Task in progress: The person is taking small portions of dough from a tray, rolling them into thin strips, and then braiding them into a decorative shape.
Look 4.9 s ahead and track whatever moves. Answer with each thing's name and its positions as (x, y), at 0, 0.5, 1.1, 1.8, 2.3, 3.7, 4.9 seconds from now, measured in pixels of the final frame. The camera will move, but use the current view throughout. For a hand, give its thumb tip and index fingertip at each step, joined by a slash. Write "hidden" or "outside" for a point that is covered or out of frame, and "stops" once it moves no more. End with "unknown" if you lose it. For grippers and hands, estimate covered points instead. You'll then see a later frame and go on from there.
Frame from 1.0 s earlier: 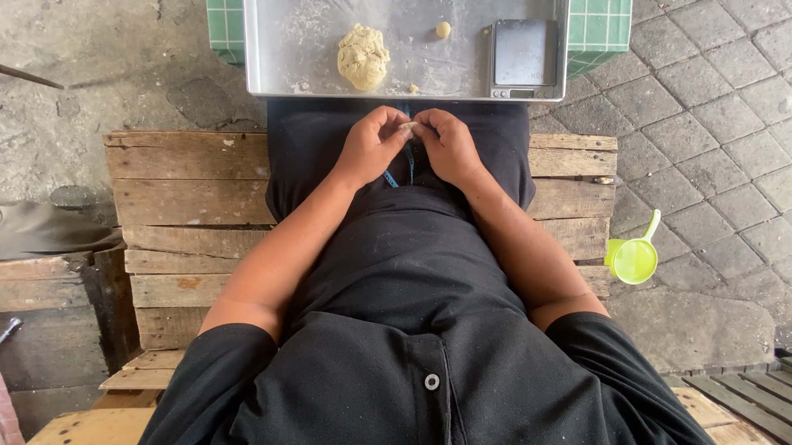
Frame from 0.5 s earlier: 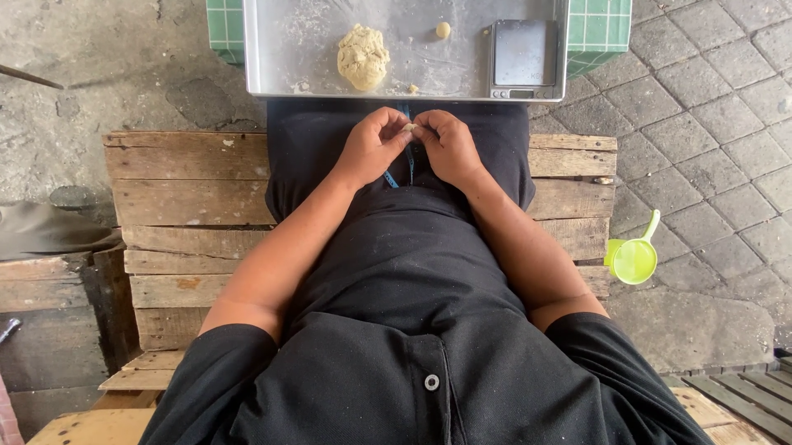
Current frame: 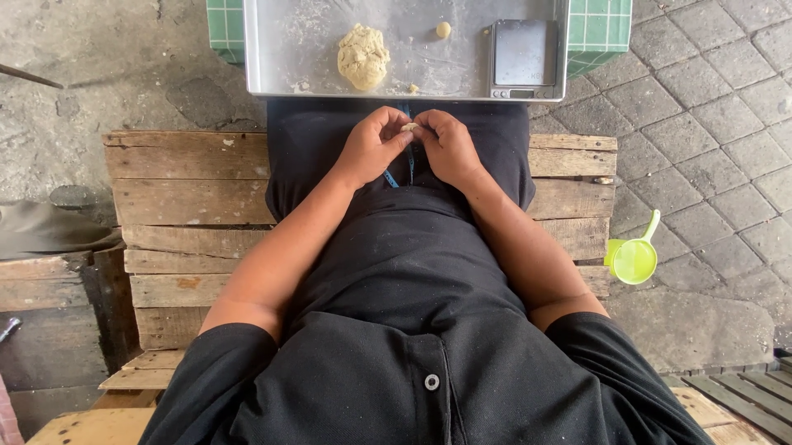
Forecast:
right hand: (414, 127)/(415, 130) (417, 125)/(415, 129) (421, 117)/(410, 120) (418, 123)/(417, 125) (415, 126)/(416, 129) (416, 122)/(418, 125) (423, 114)/(413, 111)

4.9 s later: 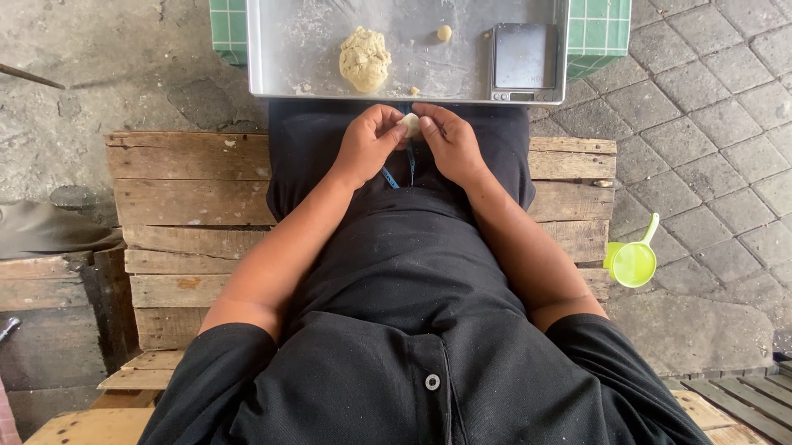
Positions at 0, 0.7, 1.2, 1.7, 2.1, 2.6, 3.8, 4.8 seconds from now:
right hand: (424, 116)/(414, 113) (416, 124)/(416, 124) (419, 125)/(417, 129) (416, 129)/(417, 130) (416, 124)/(416, 124) (419, 124)/(419, 123) (423, 119)/(417, 115) (411, 128)/(413, 124)

